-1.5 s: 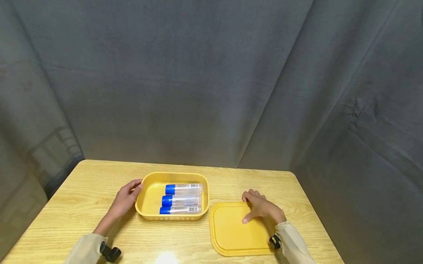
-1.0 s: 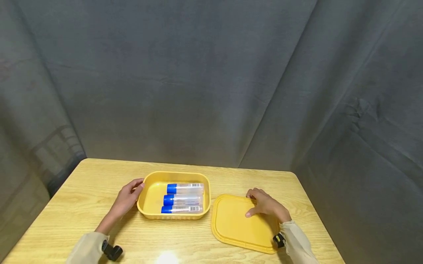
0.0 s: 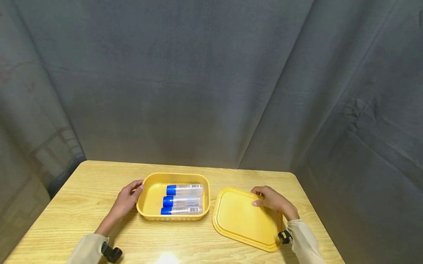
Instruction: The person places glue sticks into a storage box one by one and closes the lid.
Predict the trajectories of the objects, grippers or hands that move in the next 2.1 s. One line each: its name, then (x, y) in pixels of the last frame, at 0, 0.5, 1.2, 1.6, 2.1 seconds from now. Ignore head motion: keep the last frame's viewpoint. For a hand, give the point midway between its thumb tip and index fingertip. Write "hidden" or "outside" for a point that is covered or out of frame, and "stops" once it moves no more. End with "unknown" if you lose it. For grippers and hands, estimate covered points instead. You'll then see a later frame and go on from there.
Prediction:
yellow plastic box lid: (247, 219) (248, 213) (248, 199) (246, 187) (239, 177)
right hand: (255, 204) (256, 196) (257, 187) (256, 185) (252, 182)

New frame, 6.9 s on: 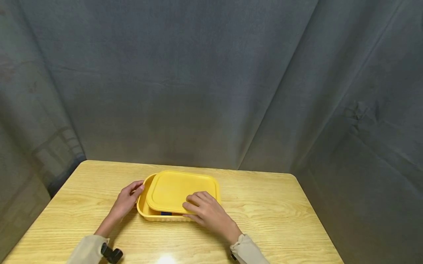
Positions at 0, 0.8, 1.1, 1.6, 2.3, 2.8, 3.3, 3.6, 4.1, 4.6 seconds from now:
yellow plastic box lid: (183, 192) (180, 194) (179, 194) (177, 195) (176, 195) stops
right hand: (184, 216) (181, 218) (179, 219) (178, 219) (176, 219) (175, 220) (174, 219) (178, 214) (191, 203) (200, 195)

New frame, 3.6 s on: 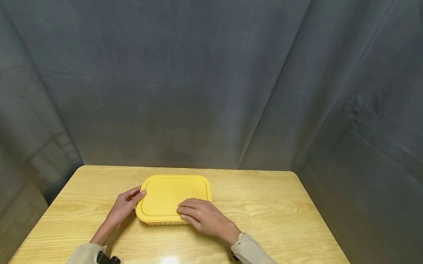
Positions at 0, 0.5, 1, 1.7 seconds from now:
right hand: (179, 217) (192, 204) (200, 197) (203, 196)

